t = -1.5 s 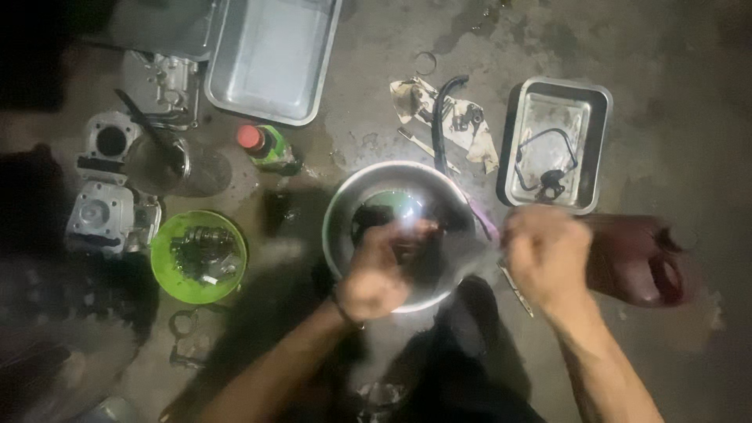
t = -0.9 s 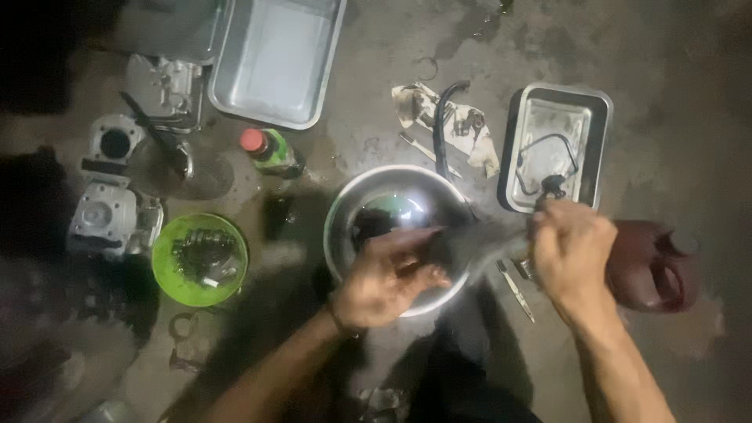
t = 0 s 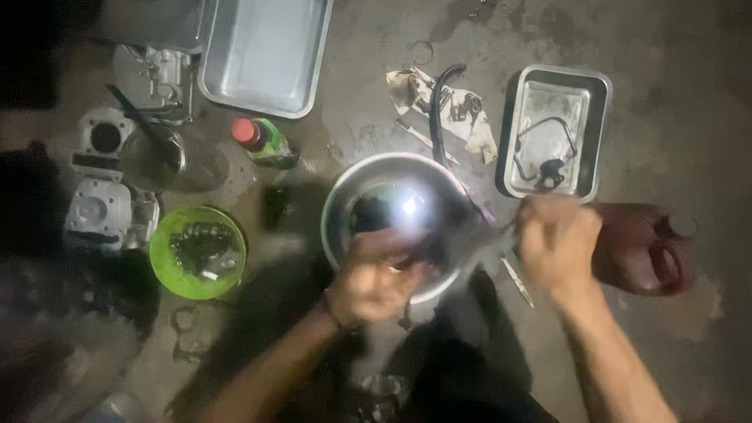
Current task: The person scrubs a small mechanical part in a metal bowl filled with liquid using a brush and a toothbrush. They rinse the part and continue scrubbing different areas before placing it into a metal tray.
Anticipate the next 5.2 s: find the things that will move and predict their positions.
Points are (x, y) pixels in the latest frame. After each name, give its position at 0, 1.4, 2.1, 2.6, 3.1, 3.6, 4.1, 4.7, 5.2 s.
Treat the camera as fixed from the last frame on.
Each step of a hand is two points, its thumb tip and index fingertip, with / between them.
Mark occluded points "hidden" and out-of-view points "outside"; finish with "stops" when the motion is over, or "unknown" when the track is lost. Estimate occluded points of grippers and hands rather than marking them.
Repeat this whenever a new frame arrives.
small metal part with black cable: (411, 256) (409, 261) (402, 258) (404, 253) (406, 257) (420, 250) (413, 249) (426, 258) (430, 269)
wire brush with red handle: (503, 237) (513, 216) (506, 240) (515, 216) (501, 240) (521, 216) (506, 219) (515, 232) (530, 218)
left hand: (428, 293)/(432, 257) (420, 293)/(424, 240) (420, 269)/(429, 245) (422, 261)/(421, 248) (434, 257)/(434, 236) (426, 269)/(430, 253) (420, 278)/(428, 262) (433, 274)/(429, 241) (429, 277)/(438, 245)
right hand: (525, 224)/(522, 228) (537, 213)/(530, 226) (522, 227)/(517, 230) (531, 204)/(527, 203) (523, 221)/(517, 227) (532, 218)/(526, 215) (515, 213)/(512, 213) (538, 211)/(530, 236) (549, 203)/(552, 225)

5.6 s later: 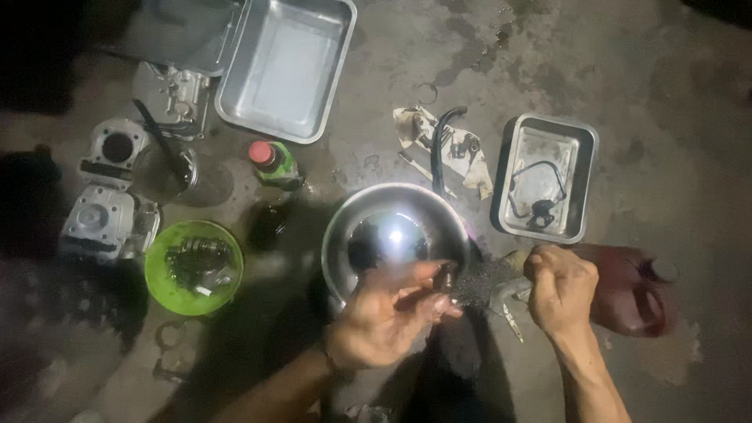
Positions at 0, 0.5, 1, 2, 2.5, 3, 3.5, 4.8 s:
small metal part with black cable: (445, 283) (454, 294) (440, 296) (440, 291) (411, 278) (436, 305) (428, 284) (434, 288)
wire brush with red handle: (519, 283) (543, 258) (538, 254) (534, 280) (507, 257) (477, 336) (495, 305) (534, 260)
left hand: (441, 301)/(448, 272) (461, 316)/(464, 300) (428, 316)/(442, 303) (436, 280)/(436, 269) (426, 293)/(430, 273) (424, 297)/(428, 282) (430, 295)/(437, 276) (431, 305)/(440, 274)
right hand: (542, 256)/(541, 284) (570, 251)/(561, 269) (554, 248)/(550, 266) (558, 255)/(550, 262) (534, 244)/(543, 263) (513, 276)/(516, 289) (537, 259)/(543, 275) (550, 249)/(554, 267)

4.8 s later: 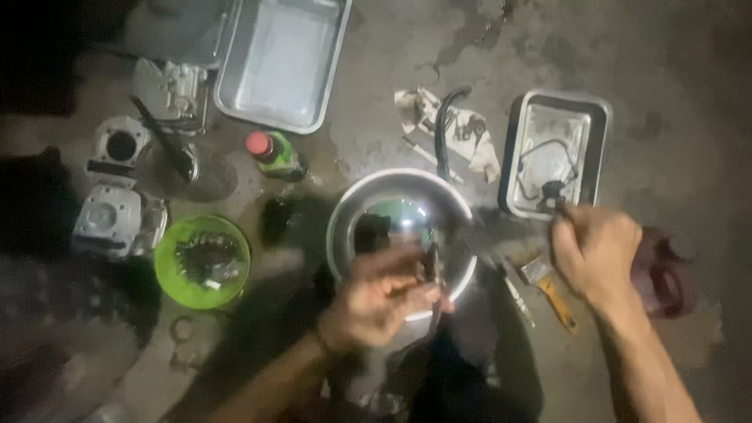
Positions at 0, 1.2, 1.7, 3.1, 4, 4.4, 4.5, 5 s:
small metal part with black cable: (434, 270) (439, 258) (438, 271) (441, 273) (432, 251) (445, 268) (430, 270) (393, 251)
wire brush with red handle: (541, 239) (524, 218) (503, 258) (549, 244) (536, 228) (541, 236) (506, 305) (540, 248)
left hand: (431, 288)/(440, 256) (444, 297)/(455, 276) (422, 309)/(437, 258) (440, 301)/(442, 259) (446, 285)/(445, 258) (447, 300)/(445, 253) (438, 321)/(445, 259) (416, 253)/(413, 224)
right hand: (557, 226)/(562, 245) (552, 228)/(558, 246) (534, 247)/(539, 260) (565, 236)/(560, 234) (564, 237)/(568, 254) (562, 236)/(554, 259) (536, 258)/(540, 279) (555, 249)/(549, 258)

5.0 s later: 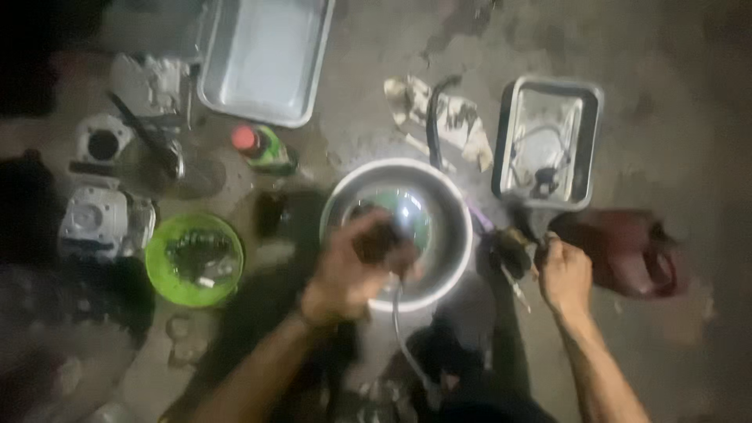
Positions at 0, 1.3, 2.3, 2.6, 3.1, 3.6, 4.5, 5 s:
small metal part with black cable: (390, 250) (380, 244) (386, 240) (386, 238) (378, 240) (387, 245) (380, 246) (379, 243)
wire brush with red handle: (537, 243) (485, 274) stops
paintbrush with yellow handle: (525, 258) (546, 247) (423, 245) (419, 245) (402, 261) (411, 245) (425, 254) (424, 255)
left hand: (413, 252)/(410, 223) (367, 231)/(385, 226) (377, 235)/(387, 226) (379, 210)/(395, 229) (376, 220)/(381, 229) (380, 233)/(390, 222) (376, 236)/(377, 216) (375, 223)/(381, 208)
right hand: (551, 244)/(545, 253) (599, 270)/(604, 265) (414, 238)/(417, 226) (397, 236)/(400, 218) (393, 236)/(391, 228) (397, 234)/(404, 223) (407, 248)/(416, 237) (405, 251)/(419, 233)

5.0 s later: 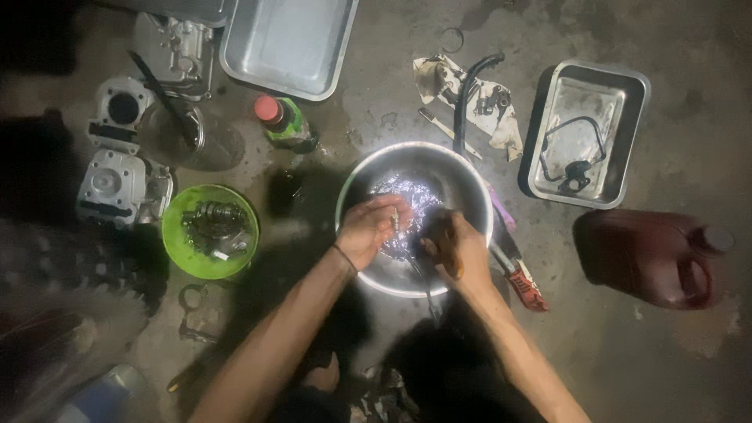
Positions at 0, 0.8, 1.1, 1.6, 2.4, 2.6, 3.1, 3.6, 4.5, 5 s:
small metal part with black cable: (398, 228) (394, 230) (407, 225) (414, 222) (404, 225) (399, 225) (413, 230) (406, 231) (408, 245) (384, 209)
paintbrush with yellow handle: (447, 244) (437, 259) (470, 240) (485, 237) (454, 240) (460, 240) (450, 244) (480, 244) (483, 250) (490, 234)
left hand: (396, 207)/(403, 192) (398, 207)/(399, 212) (399, 202)/(403, 206) (399, 205)/(399, 198) (410, 232)/(406, 208) (392, 214)/(395, 210) (431, 238)/(416, 212) (420, 236)/(406, 212) (407, 229)/(408, 217) (386, 175)/(385, 173)
right hand: (425, 238)/(440, 221) (419, 242)/(434, 217) (452, 223)/(457, 211) (458, 212)/(476, 200) (421, 230)/(442, 211) (414, 235)/(437, 228) (423, 237)/(446, 231) (435, 231)/(447, 234) (448, 228)/(453, 234) (452, 219)/(474, 203)

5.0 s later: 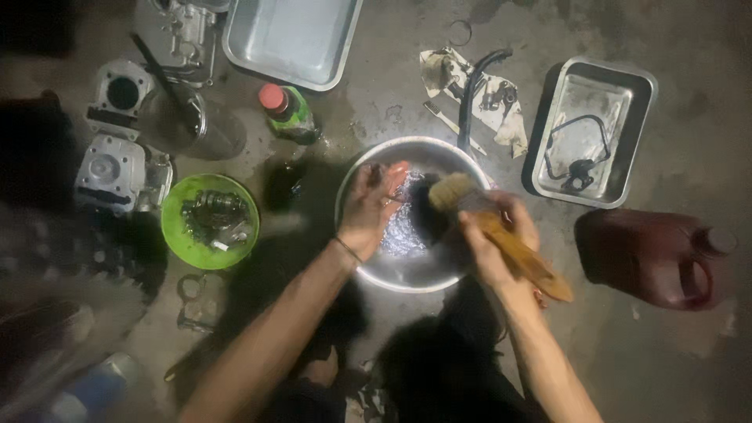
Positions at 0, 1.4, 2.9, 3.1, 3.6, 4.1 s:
small metal part with black cable: (388, 202) (362, 198) (396, 227) (385, 234) (395, 242) (428, 251)
paintbrush with yellow handle: (493, 229) (441, 226) (442, 242) (456, 228) (482, 202) (466, 203)
left hand: (390, 168)/(390, 166) (367, 185)/(366, 178) (401, 229)/(401, 234) (390, 228)/(394, 233) (399, 248)/(409, 235) (395, 255)/(408, 224)
right hand: (456, 213)/(478, 198) (426, 232)/(431, 222) (428, 227)/(434, 213) (434, 225)/(445, 214) (485, 234)/(498, 192) (449, 283)/(452, 290)

